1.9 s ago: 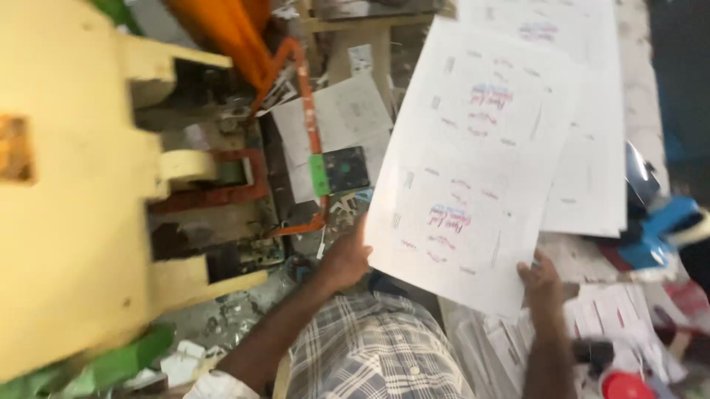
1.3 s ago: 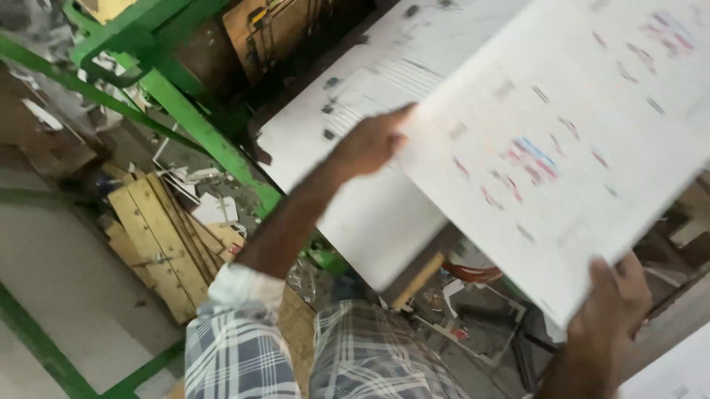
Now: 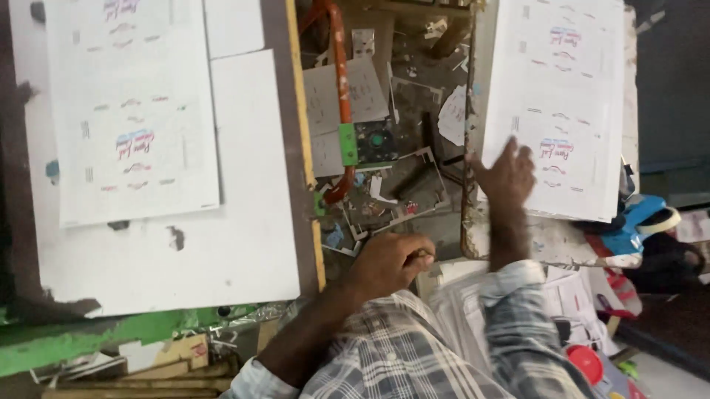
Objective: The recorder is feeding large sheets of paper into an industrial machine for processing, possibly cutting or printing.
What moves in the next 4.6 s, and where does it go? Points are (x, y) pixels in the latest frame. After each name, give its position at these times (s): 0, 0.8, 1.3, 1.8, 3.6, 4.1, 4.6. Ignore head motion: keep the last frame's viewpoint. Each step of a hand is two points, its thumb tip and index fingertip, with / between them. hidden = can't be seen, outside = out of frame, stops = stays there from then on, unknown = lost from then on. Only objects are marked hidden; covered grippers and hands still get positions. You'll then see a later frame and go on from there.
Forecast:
large white printed sheet: (558, 98) (561, 121) (560, 135) (561, 134) (183, 105) hidden hidden
large white printed sheet: hidden hidden hidden hidden hidden (534, 89) (586, 134)
left hand: (432, 261)/(432, 252) (499, 194)/(492, 185) (489, 198)/(486, 192) (503, 197)/(477, 171) (93, 207)/(82, 207) (344, 277)/(338, 264) (438, 236)/(434, 223)
right hand: (467, 153)/(505, 134) (491, 165)/(510, 158) (527, 185)/(543, 182) (496, 168)/(514, 182) (490, 150)/(493, 143) (549, 159)/(559, 162) (496, 226)/(537, 178)

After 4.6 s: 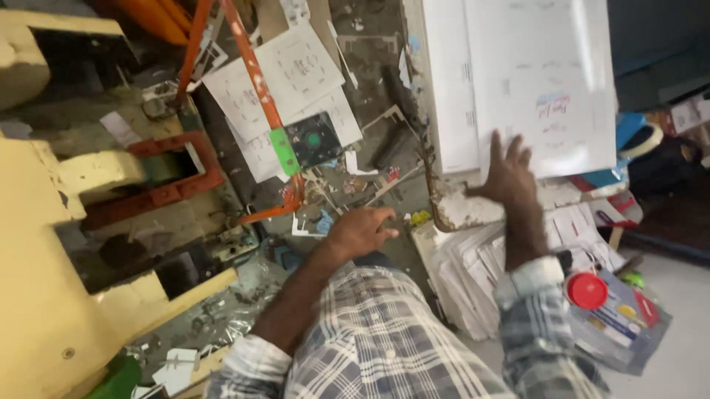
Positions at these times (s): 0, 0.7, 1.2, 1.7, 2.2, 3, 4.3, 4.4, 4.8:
large white printed sheet: (541, 72) (518, 56) (517, 49) (527, 44) (456, 134) outside (201, 105) (78, 102) (53, 99)
left hand: (397, 234)/(392, 218) (387, 214)/(381, 197) (451, 176)/(440, 165) (471, 129)/(459, 122) (378, 239)/(363, 204) (413, 132)/(401, 108) (67, 292)/outside (15, 288)/outside (61, 249)/(41, 240)
right hand: (465, 196)/(499, 133) (442, 162)/(451, 144) (471, 139)/(483, 145) (457, 170)/(460, 157) (503, 234)/(504, 221) (560, 161)/(573, 153) unknown

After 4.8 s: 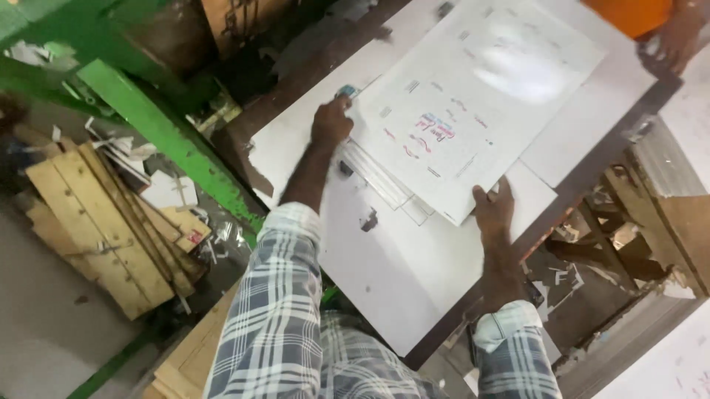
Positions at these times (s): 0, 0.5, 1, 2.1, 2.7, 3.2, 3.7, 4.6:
large white printed sheet: (477, 100) (456, 113) (413, 100) (413, 100) (413, 100) (413, 100) hidden hidden
large white printed sheet: (671, 366) (671, 366) (671, 366) outside outside (610, 253) (463, 98) (456, 114)
left hand: (347, 119)/(351, 103) (316, 156)/(320, 154) outside outside (491, 393)/(517, 368) (456, 233)/(469, 190) (339, 122)/(349, 103) (320, 119)/(319, 115)
right hand: (476, 192)/(490, 176) (455, 209)/(467, 190) (569, 364)/(583, 371) outside outside (596, 371)/(588, 362) (482, 192)/(504, 178) (452, 198)/(472, 172)

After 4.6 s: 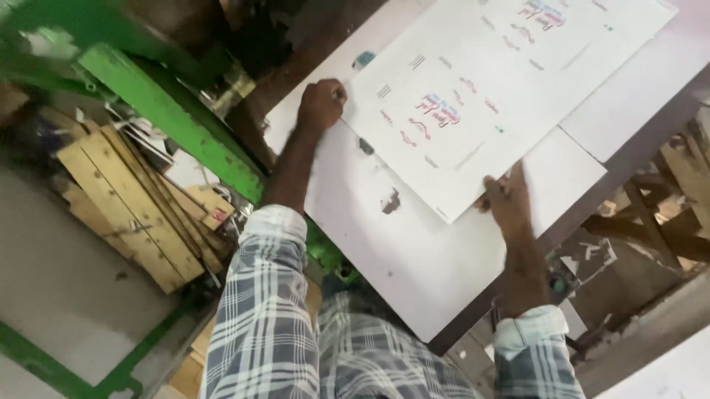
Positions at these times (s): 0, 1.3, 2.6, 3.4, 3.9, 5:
large white printed sheet: (671, 377) outside (583, 119) (478, 74) hidden hidden
left hand: (336, 91)/(335, 87) (487, 344)/(494, 327) (405, 118)/(418, 83) (432, 183)/(441, 162) (535, 398)/(540, 383) (540, 361)/(544, 360)
right hand: (484, 172)/(506, 142) (587, 371)/(607, 389) (568, 220)/(567, 210) (471, 168)/(502, 145) (589, 364)/(629, 390) outside

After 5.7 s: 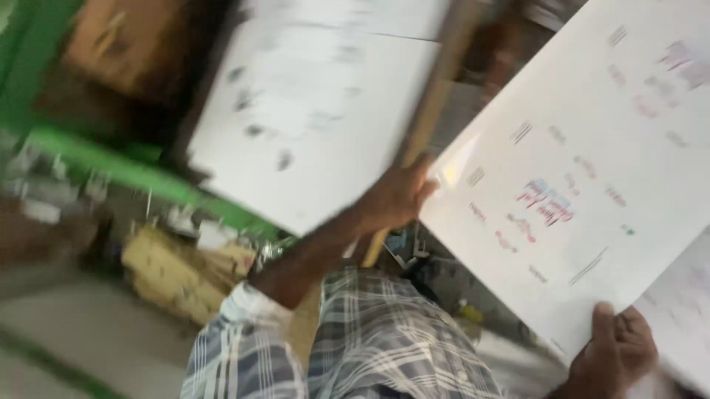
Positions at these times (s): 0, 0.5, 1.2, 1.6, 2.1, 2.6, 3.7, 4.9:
large white printed sheet: (582, 166) (324, 27) (288, 43) (235, 57) hidden hidden hidden hidden
large white printed sheet: (679, 316) (679, 316) (679, 316) (679, 316) (679, 316) outside (468, 56) (289, 47)
left hand: (433, 185)/(433, 163) (260, 96)/(255, 79) (238, 116)/(230, 110) (433, 250)/(443, 230) (446, 268)/(454, 251) (566, 284)/(551, 281) (337, 115)/(337, 88) (425, 261)/(432, 244)
right hand: (598, 305)/(599, 301) (372, 89)/(379, 70) (344, 114)/(357, 91) (406, 117)/(419, 85) (576, 235)/(633, 246) (595, 247)/(624, 252) (551, 192)/(547, 182) (405, 148)/(411, 132)

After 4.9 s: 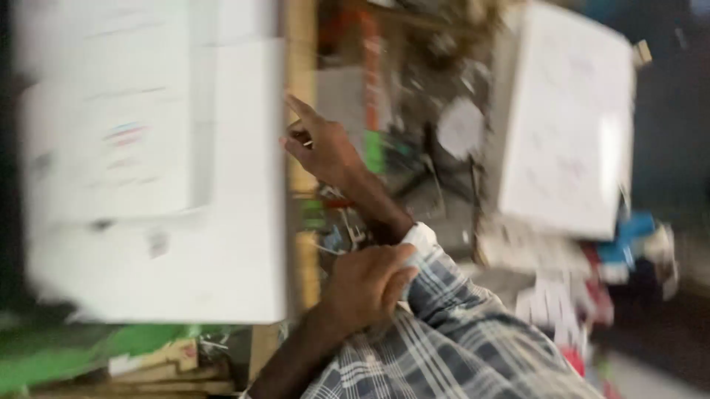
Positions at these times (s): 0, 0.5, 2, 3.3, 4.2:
large white printed sheet: (568, 122) (568, 122) (595, 134) (113, 96) hidden
left hand: (407, 268)/(403, 248) (417, 258)/(417, 234) (506, 192)/(501, 191) (89, 189)/(81, 179) (347, 266)/(351, 244)
right hand: (313, 157)/(310, 139) (489, 179)/(530, 169) (507, 185)/(519, 178) (242, 138)/(243, 113) (489, 175)/(517, 169)

